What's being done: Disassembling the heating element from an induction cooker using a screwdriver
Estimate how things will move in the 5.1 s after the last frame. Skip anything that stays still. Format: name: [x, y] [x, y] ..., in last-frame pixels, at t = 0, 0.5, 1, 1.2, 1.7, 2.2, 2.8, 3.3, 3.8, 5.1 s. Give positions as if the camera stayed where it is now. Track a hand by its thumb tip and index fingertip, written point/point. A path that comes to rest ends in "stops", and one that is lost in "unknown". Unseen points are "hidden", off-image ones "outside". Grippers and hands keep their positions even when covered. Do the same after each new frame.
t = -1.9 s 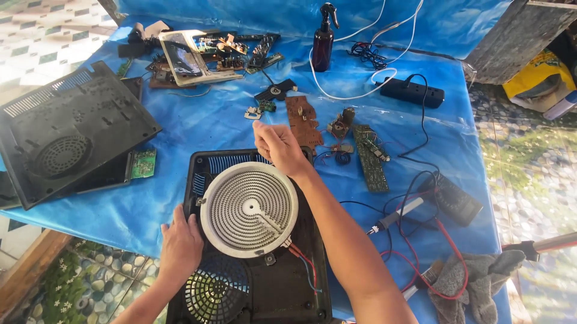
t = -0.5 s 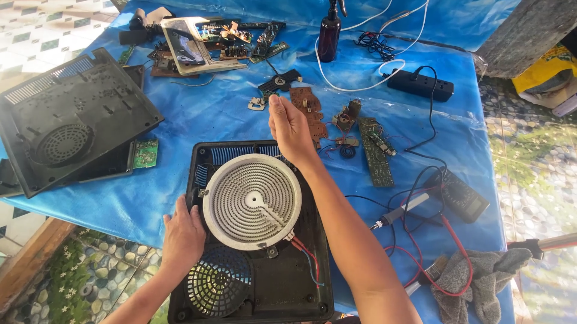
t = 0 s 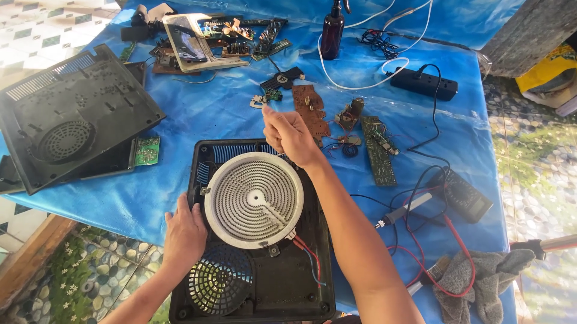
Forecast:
right hand: [268, 110]/[283, 138] [278, 103]/[284, 132] [267, 111]/[281, 120] [271, 121]/[287, 120] [275, 126]/[291, 117] [258, 113]/[272, 131] [268, 109]/[276, 146] [279, 101]/[279, 133] [269, 110]/[282, 122] [291, 127]/[283, 128]

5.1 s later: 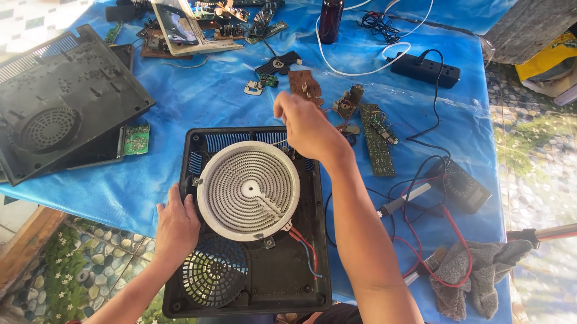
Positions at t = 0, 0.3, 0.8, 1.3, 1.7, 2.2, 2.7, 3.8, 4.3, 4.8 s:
slim metal screwdriver: hidden hidden hidden hidden [405, 159] [367, 142] [377, 132] [170, 174] [174, 151] [175, 155]
right hand: [287, 114]/[279, 115] [289, 146]/[282, 145] [293, 132]/[290, 129] [359, 132]/[362, 133] [343, 144]/[345, 138] [319, 123]/[312, 122] [321, 119]/[324, 114] [160, 137]/[147, 138] [168, 149]/[167, 140] [171, 153]/[171, 145]

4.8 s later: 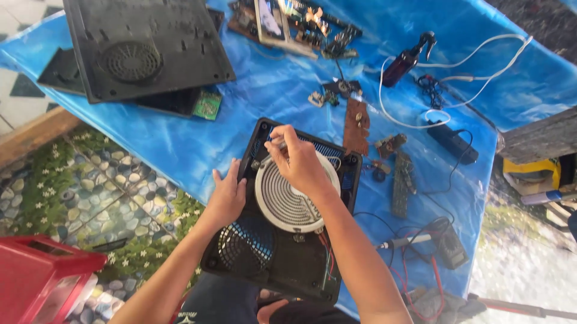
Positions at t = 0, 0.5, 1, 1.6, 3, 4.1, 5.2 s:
right hand: [271, 143]/[273, 138] [265, 143]/[268, 137] [255, 144]/[262, 142] [239, 126]/[252, 157] [272, 122]/[261, 147] [269, 110]/[260, 136] [268, 112]/[259, 140]

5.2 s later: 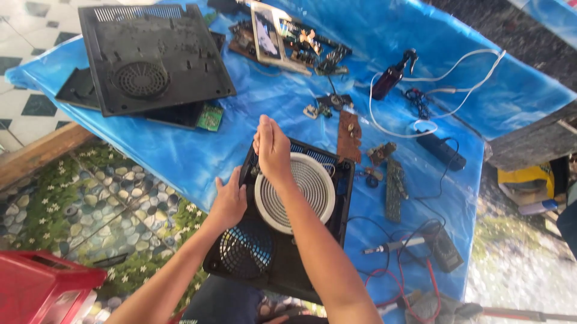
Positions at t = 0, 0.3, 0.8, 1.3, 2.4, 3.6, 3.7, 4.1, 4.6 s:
left hand: [242, 186]/[242, 167] [241, 186]/[239, 169] [242, 186]/[240, 168] [242, 188]/[241, 171] [240, 191]/[240, 179] [241, 189]/[239, 172] [240, 189]/[240, 173] [241, 188]/[239, 171] [243, 187]/[239, 168]
right hand: [266, 117]/[258, 142] [252, 123]/[251, 150] [255, 145]/[262, 141] [249, 133]/[267, 159] [247, 131]/[252, 151] [251, 124]/[247, 150] [241, 137]/[257, 145] [249, 148]/[254, 145] [254, 155]/[256, 148]

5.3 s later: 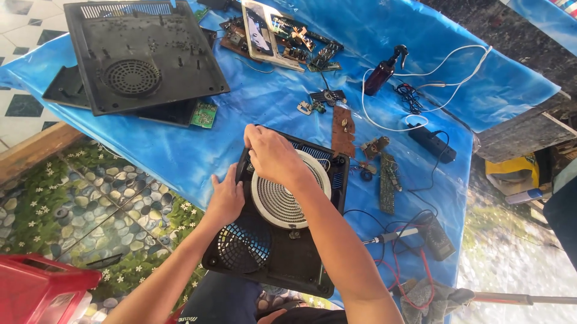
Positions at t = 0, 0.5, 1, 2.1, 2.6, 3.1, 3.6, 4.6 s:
slim metal screwdriver: hidden hidden [255, 157] hidden [289, 168] hidden hidden hidden
right hand: [251, 153]/[252, 146] [254, 147]/[255, 143] [256, 147]/[263, 139] [244, 168]/[253, 160] [247, 171]/[250, 164] [368, 163]/[365, 160] [358, 160]/[358, 157] [356, 161]/[357, 161]

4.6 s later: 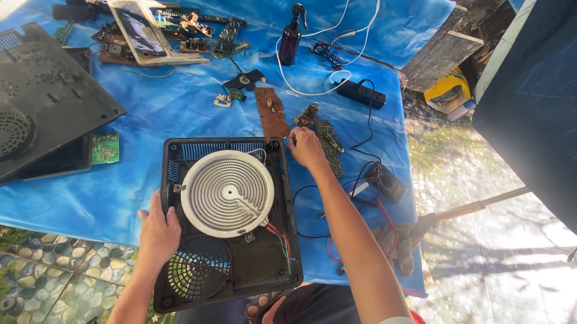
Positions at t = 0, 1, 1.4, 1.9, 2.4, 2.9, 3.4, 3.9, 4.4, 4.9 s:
slim metal screwdriver: hidden [330, 148] [319, 141] [303, 129] [287, 197] [260, 235] [255, 235] hidden hidden hidden
right hand: [292, 139]/[292, 139] [293, 143]/[294, 145] [290, 139]/[292, 139] [303, 126]/[298, 124] [312, 165]/[296, 165] [280, 217]/[265, 223] [276, 219]/[262, 227] [268, 223]/[263, 242] [258, 214]/[273, 228] [255, 209]/[251, 230]

